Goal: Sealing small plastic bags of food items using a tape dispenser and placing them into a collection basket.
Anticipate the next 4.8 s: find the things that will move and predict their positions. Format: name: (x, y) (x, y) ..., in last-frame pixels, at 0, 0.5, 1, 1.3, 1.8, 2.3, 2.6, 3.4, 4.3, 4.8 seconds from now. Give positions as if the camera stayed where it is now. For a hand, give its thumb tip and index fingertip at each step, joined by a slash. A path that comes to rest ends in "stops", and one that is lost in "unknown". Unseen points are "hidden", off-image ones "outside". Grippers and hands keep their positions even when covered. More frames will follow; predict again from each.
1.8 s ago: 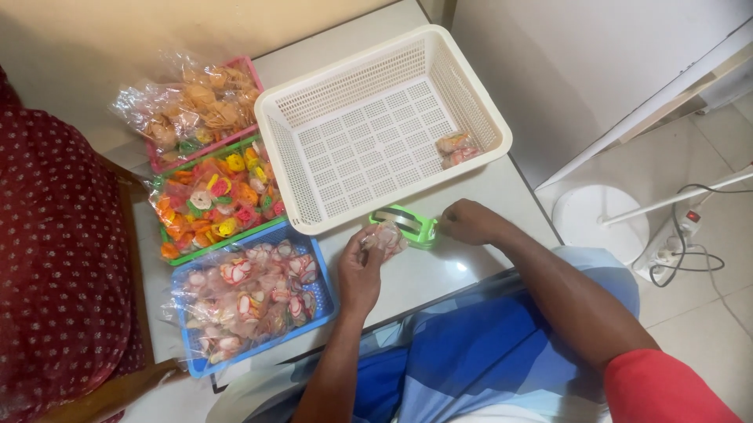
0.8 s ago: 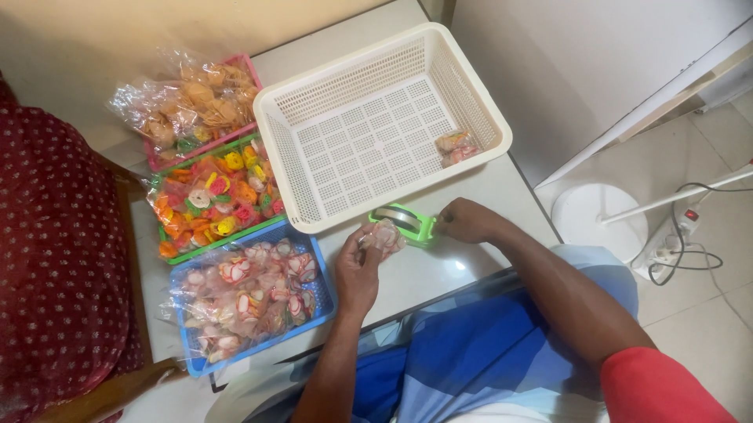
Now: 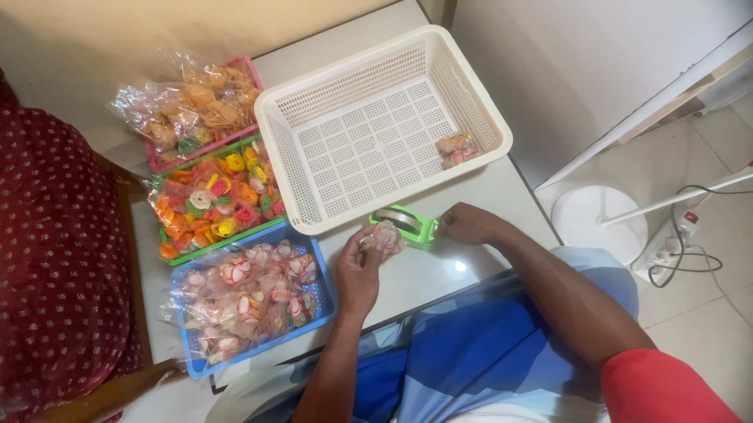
left hand: (381, 245)/(375, 228) (380, 247)/(373, 228) (378, 250)/(373, 229) (377, 248)/(370, 229) (376, 247)/(370, 229) (381, 250)/(372, 229) (384, 251)/(376, 229) (390, 252)/(391, 235) (381, 252)/(372, 231) (378, 246)/(370, 227)
right hand: (442, 230)/(442, 238) (440, 232)/(441, 242) (440, 234)/(443, 242) (440, 234)/(445, 243) (453, 242)/(455, 248) (412, 249)/(405, 251) (398, 248)/(393, 253) (392, 244)/(395, 255) (390, 246)/(400, 254) (391, 237)/(400, 219)

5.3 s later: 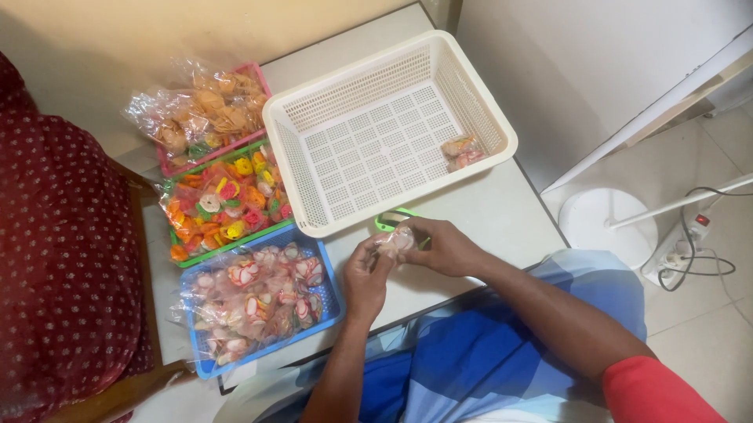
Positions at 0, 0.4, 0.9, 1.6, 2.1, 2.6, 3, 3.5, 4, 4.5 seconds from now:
small clear bag of red-and-white crackers: (395, 242) (405, 227) (437, 149) (447, 130) stops
left hand: (394, 254)/(388, 235) (407, 239)/(397, 219) (428, 162)/(417, 145) (460, 133)/(443, 122) (473, 125)/(456, 118) (424, 141)/(419, 123) (366, 223)/(367, 202) (268, 274)/(271, 253) (274, 286)/(281, 274) (295, 284)/(299, 264)
right hand: (394, 259)/(392, 229) (411, 242)/(403, 213) (449, 158)/(438, 134) (458, 144)/(454, 127) (459, 155)/(455, 138) (454, 135)/(448, 120) (418, 184)/(413, 174) (334, 260)/(332, 253) (306, 281)/(291, 268) (314, 264)/(323, 261)

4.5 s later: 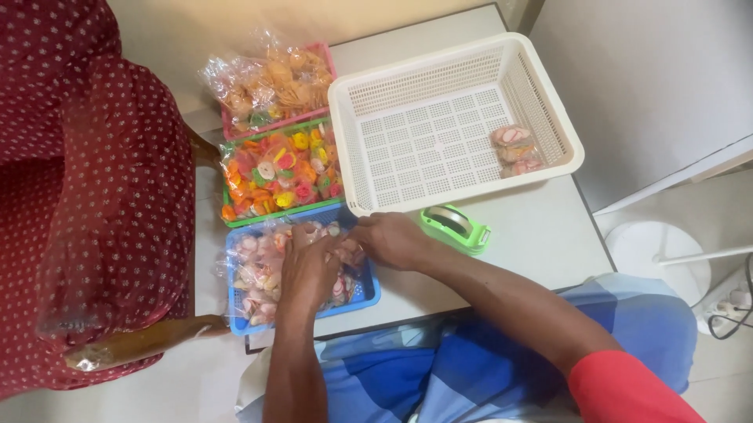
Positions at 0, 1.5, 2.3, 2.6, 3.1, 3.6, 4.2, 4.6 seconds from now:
small clear bag of red-and-white crackers: (346, 250) (420, 247) (439, 262) (436, 259) (422, 252) (420, 247) (426, 254) (424, 256)
left hand: (335, 261)/(341, 242) (414, 252)/(417, 248) (460, 287)/(457, 249) (457, 276)/(449, 246) (412, 233)/(429, 228) (393, 230)/(420, 219) (409, 230)/(415, 234) (406, 228)/(416, 233)
right hand: (356, 245)/(365, 243) (439, 252)/(451, 251) (446, 265)/(458, 255) (454, 239)/(456, 226) (426, 246)/(424, 229) (440, 217)/(427, 232) (438, 218)/(433, 234) (426, 235)/(427, 235)

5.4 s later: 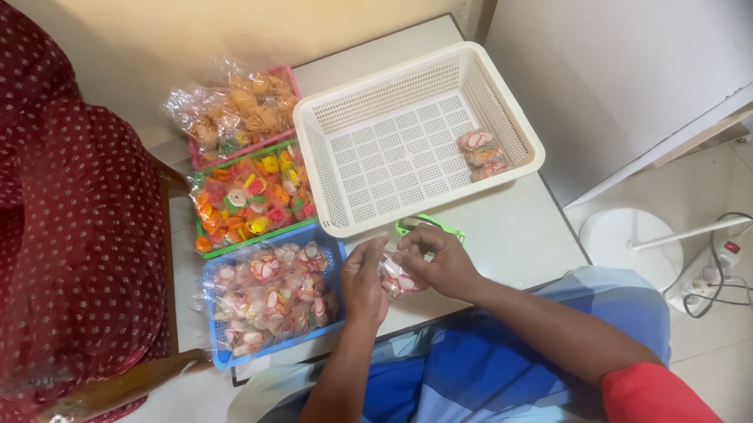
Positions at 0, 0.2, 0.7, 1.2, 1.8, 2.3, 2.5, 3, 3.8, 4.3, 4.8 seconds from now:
small clear bag of red-and-white crackers: (399, 274) (395, 272) (397, 277) (406, 281) (409, 280) (409, 279) (407, 276) (412, 277) (417, 274) (415, 280) (409, 280)
left hand: (381, 240)/(386, 238) (380, 236)/(386, 237) (387, 242)/(391, 241) (391, 242)/(397, 244) (395, 266)/(388, 253) (392, 258)/(386, 249) (383, 253)/(384, 249) (393, 256)/(388, 252) (401, 255)/(400, 258) (403, 255)/(404, 248) (394, 250)/(395, 249)
right hand: (402, 254)/(400, 246) (395, 258)/(392, 248) (399, 259)/(397, 243) (394, 262)/(392, 259) (395, 252)/(396, 253) (396, 244)/(398, 244) (399, 245)/(402, 245) (398, 238)/(400, 241) (401, 232)/(408, 243) (400, 243)/(408, 255) (397, 255)/(397, 254)

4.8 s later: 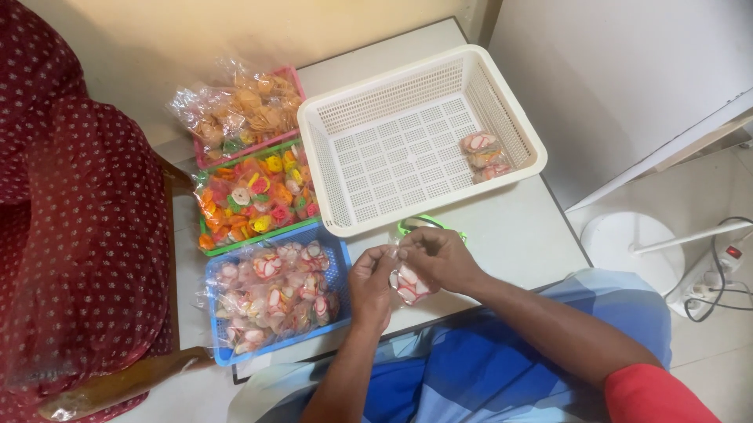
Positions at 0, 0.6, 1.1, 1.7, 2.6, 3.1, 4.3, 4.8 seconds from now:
small clear bag of red-and-white crackers: (411, 280) (411, 278) (413, 283) (412, 282) (414, 276) (414, 281) (401, 266) (387, 253)
left hand: (395, 249)/(397, 249) (393, 254)/(393, 246) (395, 257)/(395, 247) (394, 261)/(397, 253) (398, 257)/(399, 250) (413, 270)/(407, 252) (395, 259)/(390, 255) (389, 251)/(385, 248)

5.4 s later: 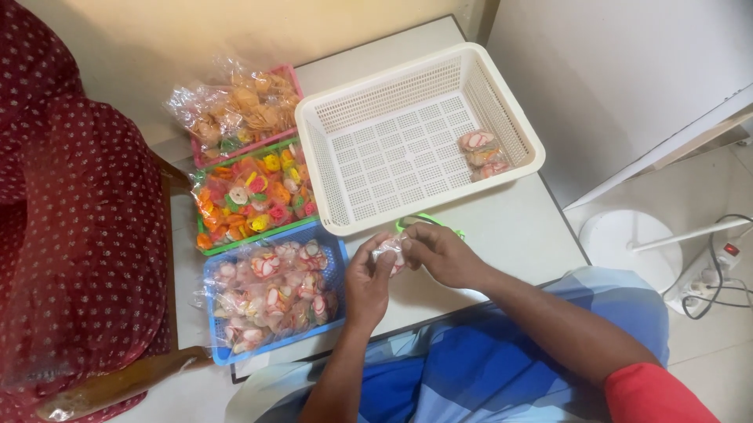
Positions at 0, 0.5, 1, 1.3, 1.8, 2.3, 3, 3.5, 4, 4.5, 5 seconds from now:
small clear bag of red-and-white crackers: (389, 253) (394, 251) (392, 251) (398, 251) (410, 256) (408, 256) (410, 256) (409, 256) stops
left hand: (388, 251)/(384, 234) (393, 253)/(387, 236) (394, 254)/(387, 234) (396, 252)/(387, 234) (409, 256)/(400, 239) (407, 256)/(399, 238) (410, 256)/(402, 238) (410, 256)/(401, 238) (404, 255)/(396, 237) stops
right hand: (403, 243)/(399, 250) (400, 241)/(400, 251) (401, 242)/(405, 244) (430, 215)/(426, 218) (460, 236)/(453, 230) (451, 237)/(450, 238) (464, 239)/(467, 244) (464, 243)/(468, 249) (466, 243)/(470, 251) (464, 243)/(470, 252) (469, 248)/(474, 255)

